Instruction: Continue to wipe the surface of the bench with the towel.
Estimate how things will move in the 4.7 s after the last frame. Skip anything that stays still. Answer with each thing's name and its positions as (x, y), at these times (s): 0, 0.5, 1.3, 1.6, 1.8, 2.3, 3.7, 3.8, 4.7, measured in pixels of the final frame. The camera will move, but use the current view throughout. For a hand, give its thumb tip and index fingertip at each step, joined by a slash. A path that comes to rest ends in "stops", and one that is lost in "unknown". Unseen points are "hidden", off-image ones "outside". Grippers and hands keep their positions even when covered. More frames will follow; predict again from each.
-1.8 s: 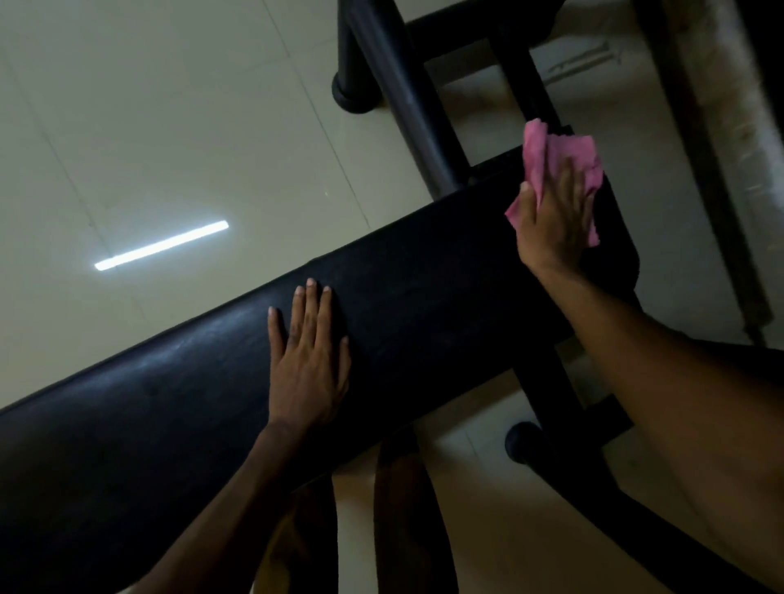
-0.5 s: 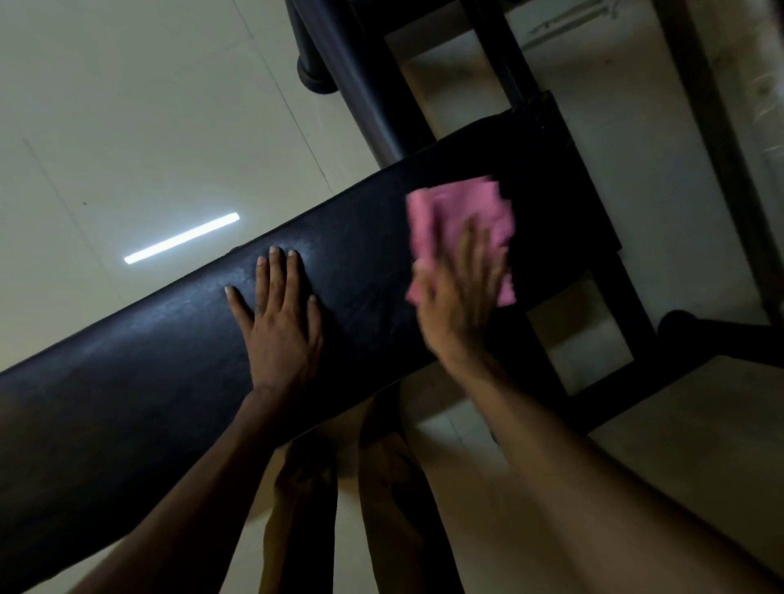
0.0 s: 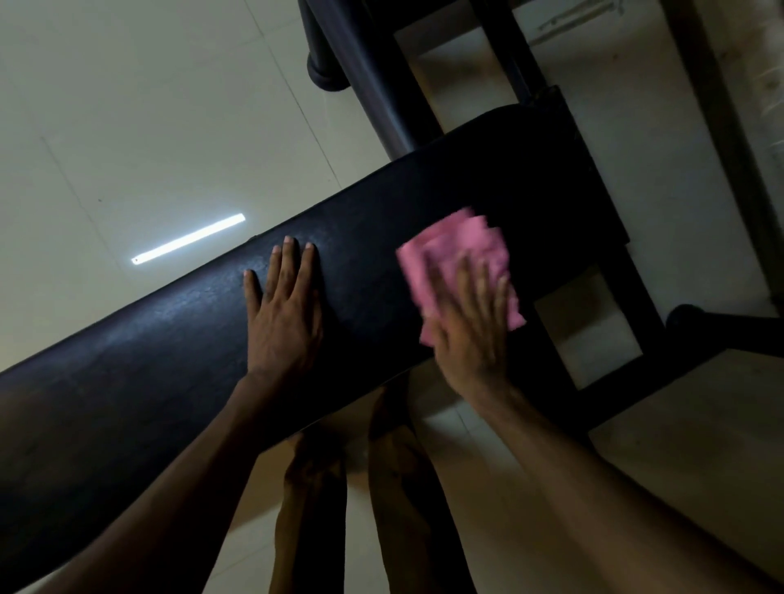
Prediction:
pink towel: (459, 272) (550, 227) (365, 335) (367, 339) (319, 359) (320, 343) (129, 411) (110, 423) (111, 435)
left hand: (316, 292)/(303, 246) (319, 291)/(305, 244) (256, 362)/(223, 308) (252, 362)/(223, 309) (247, 362)/(222, 310) (161, 419)/(126, 370) (47, 493)/outside (51, 490)/(13, 463) (42, 455)/(47, 447)
right hand: (431, 311)/(440, 266) (517, 253)/(550, 228) (359, 385)/(353, 332) (336, 375)/(359, 331) (317, 407)/(312, 349) (307, 381)/(315, 332) (115, 467)/(128, 394) (95, 451)/(119, 379) (142, 421)/(153, 401)

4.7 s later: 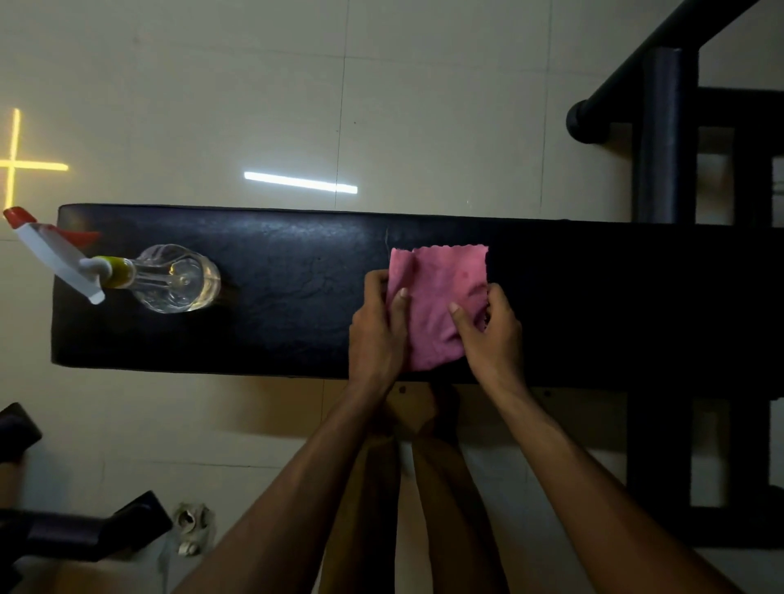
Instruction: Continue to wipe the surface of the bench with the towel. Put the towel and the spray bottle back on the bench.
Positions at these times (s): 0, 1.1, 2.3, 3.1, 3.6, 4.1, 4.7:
pink towel: (437, 303) (361, 357) (22, 421) hidden hidden outside outside
clear spray bottle with white and red trigger: (137, 273) (137, 273) (190, 293) hidden hidden outside outside
left hand: (404, 288)/(400, 285) (352, 351)/(341, 330) (18, 438)/outside unknown
right hand: (452, 306)/(465, 296) (467, 306)/(463, 285) outside unknown

